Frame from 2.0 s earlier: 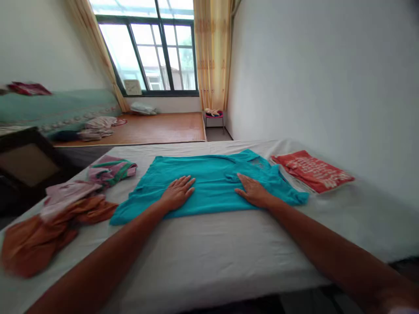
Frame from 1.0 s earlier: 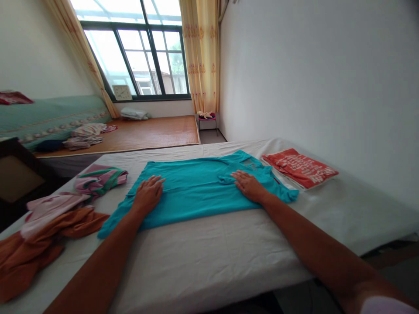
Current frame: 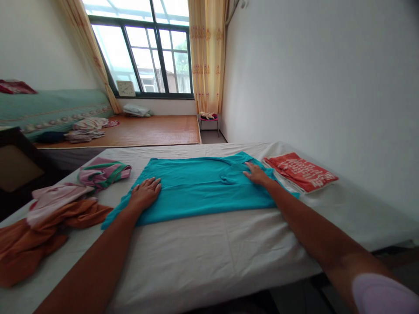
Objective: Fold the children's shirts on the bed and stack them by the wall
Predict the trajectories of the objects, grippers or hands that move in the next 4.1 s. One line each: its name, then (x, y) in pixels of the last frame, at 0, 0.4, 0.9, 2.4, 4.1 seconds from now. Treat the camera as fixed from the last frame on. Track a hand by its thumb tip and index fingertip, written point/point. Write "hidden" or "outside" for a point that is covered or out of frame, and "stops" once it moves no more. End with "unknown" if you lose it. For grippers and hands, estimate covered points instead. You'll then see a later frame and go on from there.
turquoise T-shirt: (200, 185) (200, 184) (201, 184) (210, 190) (207, 192)
left hand: (160, 185)/(160, 179) (159, 186)/(159, 180) (159, 185)/(160, 180) (158, 174)/(160, 169) (133, 193)/(146, 188)
right hand: (245, 172)/(244, 164) (240, 166)/(239, 161) (246, 176)/(240, 171) (252, 188)/(245, 182) (262, 163)/(262, 159)

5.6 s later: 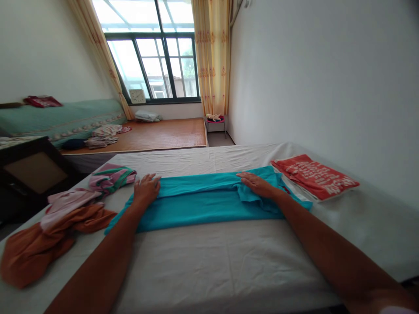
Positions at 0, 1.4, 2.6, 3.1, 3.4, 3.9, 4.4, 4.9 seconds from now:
turquoise T-shirt: (206, 198) (209, 198) (209, 198) (209, 198) (209, 198) (211, 197) (218, 198) (234, 195)
left hand: (160, 182)/(162, 178) (163, 184)/(164, 178) (188, 198)/(188, 188) (161, 195)/(162, 188) (147, 194)/(146, 189) (139, 194)/(131, 198) (164, 184)/(162, 183) (207, 186)/(207, 185)
right hand: (242, 183)/(236, 179) (236, 194)/(227, 188) (239, 191)/(235, 184) (251, 185)/(248, 181) (255, 184)/(252, 179) stops

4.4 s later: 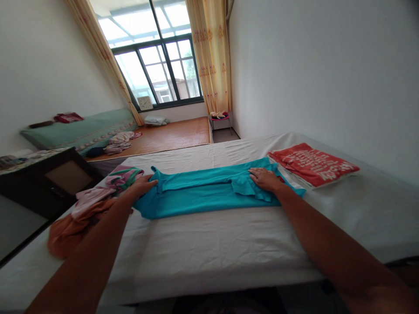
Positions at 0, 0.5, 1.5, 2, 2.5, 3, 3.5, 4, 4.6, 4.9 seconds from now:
turquoise T-shirt: (213, 190) (229, 187) (229, 187) (215, 188) (198, 189) (209, 185) (212, 189) stops
left hand: (164, 180)/(163, 179) (202, 179)/(203, 179) (179, 183)/(176, 179) unknown
right hand: (251, 176)/(248, 172) (251, 176)/(248, 172) (263, 162)/(259, 160) (269, 161)/(264, 159) (260, 165)/(255, 163) (257, 171)/(252, 170) (238, 169)/(233, 166) (202, 184)/(203, 177) (216, 184)/(213, 174) (201, 205)/(195, 193)

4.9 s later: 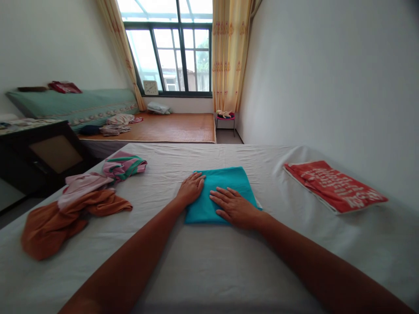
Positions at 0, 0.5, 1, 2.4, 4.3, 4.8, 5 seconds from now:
turquoise T-shirt: (221, 194) (221, 194) (224, 195) (338, 183) (341, 184) stops
pink and green striped shirt: (124, 165) (124, 165) (124, 165) (124, 165) hidden (213, 190) (219, 194)
right hand: (216, 214)/(209, 198) (239, 184)/(243, 175) (240, 182)/(244, 170) (354, 185)/(382, 176) (253, 177)/(249, 172) (252, 176)/(251, 173) (272, 168)/(267, 172)

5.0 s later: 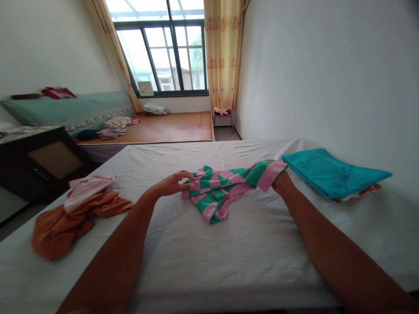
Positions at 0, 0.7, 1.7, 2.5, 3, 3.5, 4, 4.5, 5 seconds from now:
pink and green striped shirt: (219, 189) (219, 186) (214, 172) (214, 183) (172, 150) (228, 177) (226, 181) (228, 200) (225, 201)
left hand: (192, 188)/(195, 184) (203, 179)/(206, 172) (155, 164)/(156, 167) (157, 175)/(158, 175) (56, 90)/(69, 101) (268, 208)/(281, 178) (200, 213)/(197, 207) (193, 203)/(195, 206) (196, 171)/(196, 170)
right hand: (268, 161)/(264, 165) (250, 176)/(252, 161) (285, 161)/(284, 159) (270, 166)/(263, 169) (219, 136)/(219, 139) (264, 150)/(264, 147) (257, 185)/(258, 181) (281, 184)/(288, 191) (239, 156)/(239, 154)

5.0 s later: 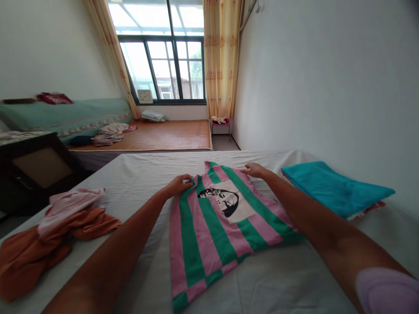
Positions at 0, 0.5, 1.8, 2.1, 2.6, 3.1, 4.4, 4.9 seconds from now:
pink and green striped shirt: (224, 220) (219, 227) (215, 196) (215, 207) (209, 195) (207, 194) (200, 199) (201, 200)
left hand: (193, 185)/(193, 184) (183, 199)/(181, 197) (170, 231)/(174, 230) (152, 246)/(160, 246) (169, 186)/(169, 187) unknown
right hand: (239, 169)/(238, 167) (215, 187)/(220, 186) (273, 222)/(261, 213) (281, 228)/(271, 226) (257, 173)/(256, 174) (251, 199)/(254, 199) (220, 186)/(218, 182) (221, 182)/(218, 181)

